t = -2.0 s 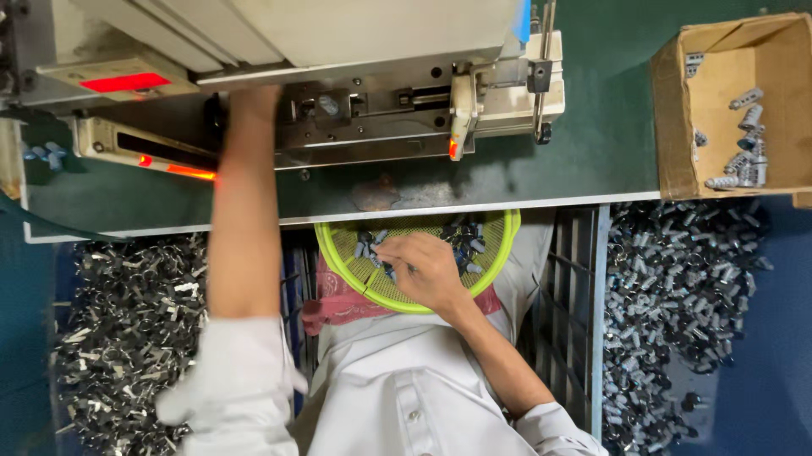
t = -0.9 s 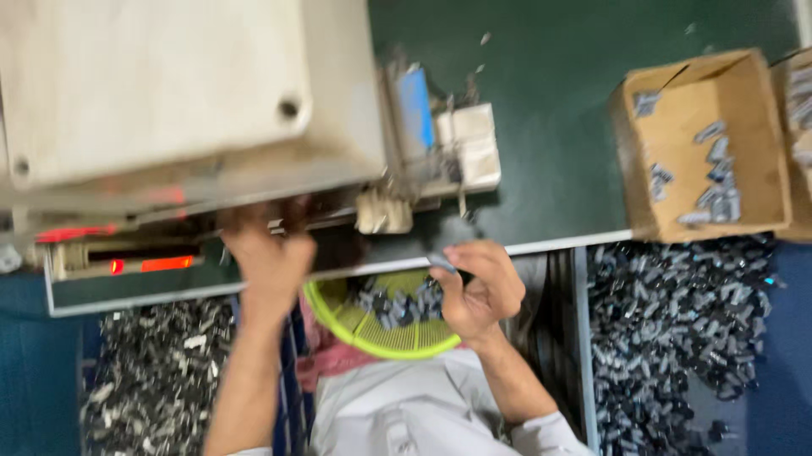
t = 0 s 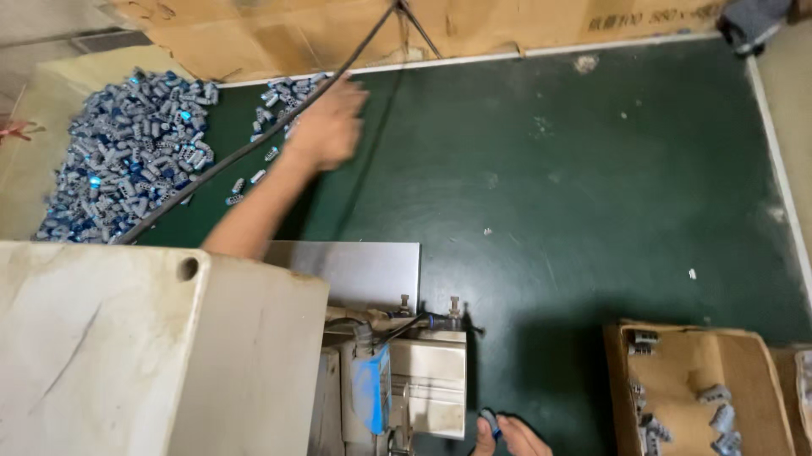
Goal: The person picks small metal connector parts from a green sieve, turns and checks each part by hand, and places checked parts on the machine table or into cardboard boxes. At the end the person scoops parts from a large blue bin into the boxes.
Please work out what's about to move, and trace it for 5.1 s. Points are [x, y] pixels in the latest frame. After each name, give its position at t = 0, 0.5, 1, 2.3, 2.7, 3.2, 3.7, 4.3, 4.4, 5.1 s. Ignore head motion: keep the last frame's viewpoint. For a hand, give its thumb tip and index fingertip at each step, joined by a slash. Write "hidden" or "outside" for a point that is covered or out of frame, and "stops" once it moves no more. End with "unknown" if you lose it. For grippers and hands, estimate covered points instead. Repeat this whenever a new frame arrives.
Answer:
grey connector with blue tip: [490, 422] [535, 453] hidden hidden hidden hidden hidden hidden hidden hidden
grey connector with blue tip: hidden hidden hidden hidden outside outside [291, 446] [257, 370] stops
left hand: [363, 121]/[364, 88] [376, 167]/[382, 126] [301, 277]/[298, 249] outside outside outside outside outside outside outside
right hand: [486, 412]/[503, 417] [524, 437]/[546, 440] unknown

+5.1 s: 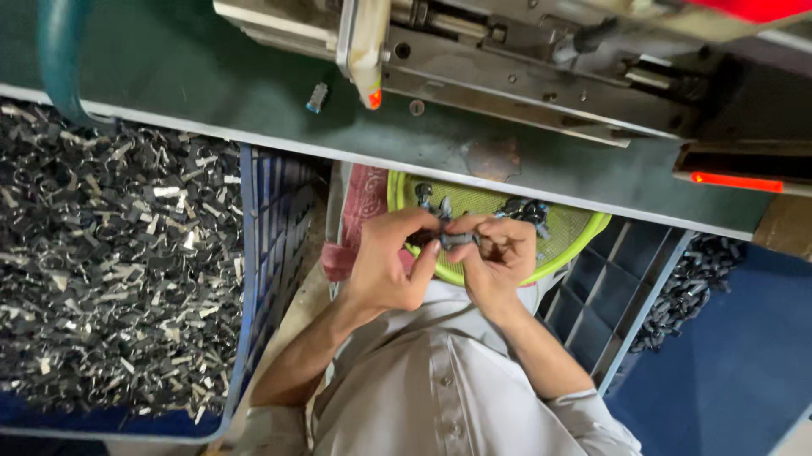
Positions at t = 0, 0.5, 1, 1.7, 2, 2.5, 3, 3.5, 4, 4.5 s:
grey connector with blue tip: [457, 239] [510, 215] [542, 46] [534, 60] hidden hidden hidden hidden hidden hidden
grey connector with blue tip: hidden hidden hidden [469, 241] [466, 242] [476, 239] [523, 205] [558, 53] stops
grey connector with blue tip: hidden hidden hidden hidden hidden hidden hidden hidden [438, 241] [465, 229]
small black metal clip: hidden hidden hidden [446, 235] [447, 246] [445, 241] [432, 218] hidden hidden hidden
left hand: [434, 244]/[433, 232] [362, 279]/[375, 263] [434, 208]/[437, 194] [443, 239]/[453, 218] [457, 253]/[453, 222] [462, 247]/[457, 235] [421, 227]/[421, 221] [413, 237]/[418, 240] [441, 243]/[439, 227] [395, 278]/[392, 274]
right hand: [461, 240]/[485, 231] [503, 215]/[527, 200] [574, 45]/[577, 43] [466, 241]/[473, 224] [479, 237]/[483, 229] [489, 239]/[502, 236] [516, 208]/[548, 189] [579, 68]/[580, 53] [456, 245]/[460, 235] [459, 238]/[486, 222]

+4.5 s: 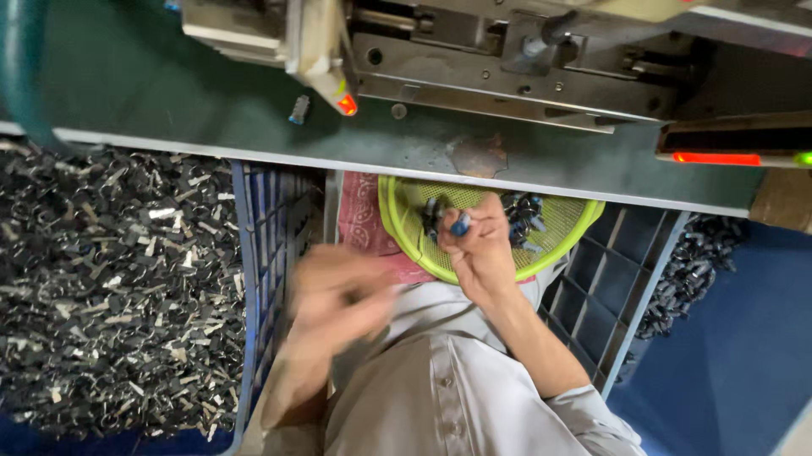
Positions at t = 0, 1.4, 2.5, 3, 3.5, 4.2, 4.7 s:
grey connector with blue tip: [459, 227] [507, 44] hidden hidden hidden hidden hidden
grey connector with blue tip: hidden [551, 205] [564, 118] [537, 43] [537, 43] hidden hidden
grey connector with blue tip: hidden hidden hidden hidden [461, 232] [580, 144] [561, 111]
left hand: [386, 279]/[383, 275] [502, 218]/[516, 201] [425, 230]/[434, 211] [415, 235]/[411, 233] [433, 244]/[439, 228] [188, 244]/[210, 211] [464, 227]/[473, 216]
right hand: [452, 236]/[478, 218] [554, 227]/[559, 219] [572, 126]/[597, 117] [535, 158]/[524, 138] [471, 232]/[476, 220] [560, 131]/[607, 130] [561, 67]/[541, 50]

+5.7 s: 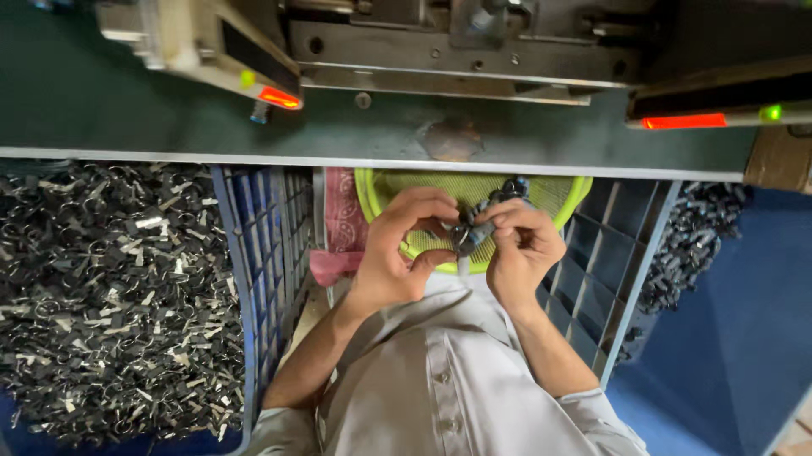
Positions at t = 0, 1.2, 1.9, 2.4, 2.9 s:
grey connector with blue tip: [476, 234] [454, 233] [493, 14] [492, 8] hidden
grey connector with blue tip: hidden hidden hidden [430, 220] [451, 190]
left hand: [448, 254]/[448, 219] [435, 268]/[433, 263] [369, 256]/[387, 255] [416, 236]/[401, 220] [407, 245]/[411, 231]
right hand: [494, 219]/[500, 224] [455, 233]/[467, 219] [512, 3]/outside [442, 208]/[448, 196] [457, 190]/[470, 182]

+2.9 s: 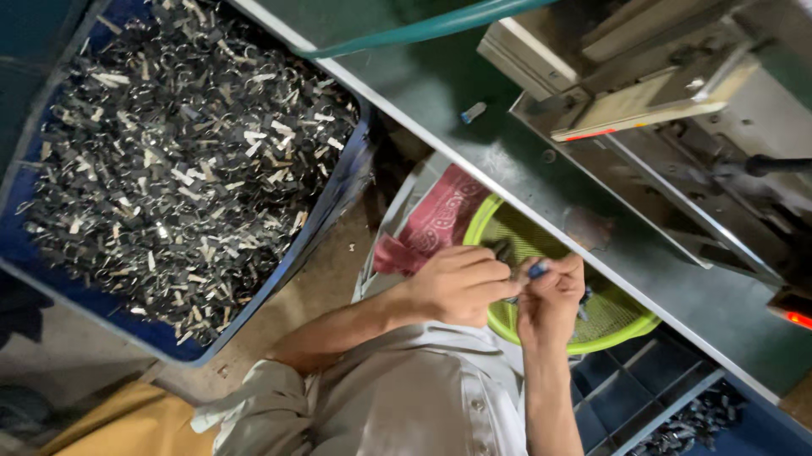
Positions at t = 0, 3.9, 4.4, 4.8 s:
left hand: [493, 293]/[513, 286] outside outside [566, 327]/[573, 304]
right hand: [544, 274]/[555, 274] [557, 284]/[569, 282] [560, 303]/[575, 291] [556, 319]/[567, 329]

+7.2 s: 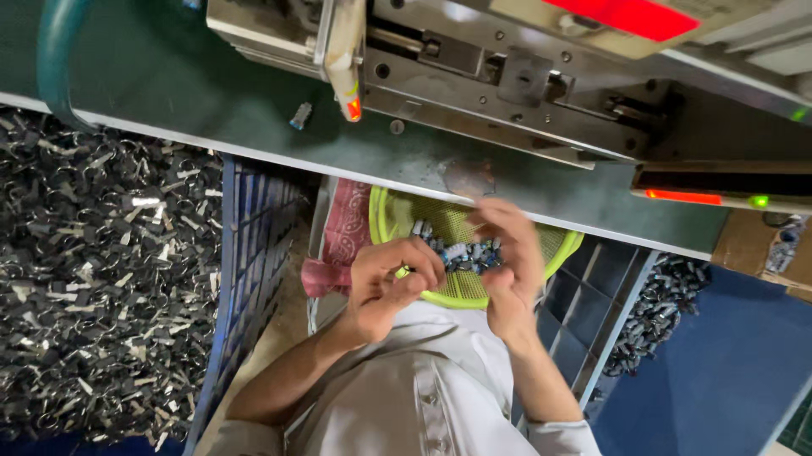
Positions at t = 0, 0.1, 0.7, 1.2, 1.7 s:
grey connector with blue tip: hidden [454, 256] [454, 251] [539, 253] hidden
left hand: [427, 280]/[430, 280] [437, 280]/[434, 276] [428, 288]/[432, 269] [403, 285]/[410, 280] [433, 242]/[435, 229]
right hand: [503, 269]/[491, 226] [473, 255]/[462, 232] [452, 256]/[470, 246] [524, 249]/[555, 247] [508, 143]/[514, 105]

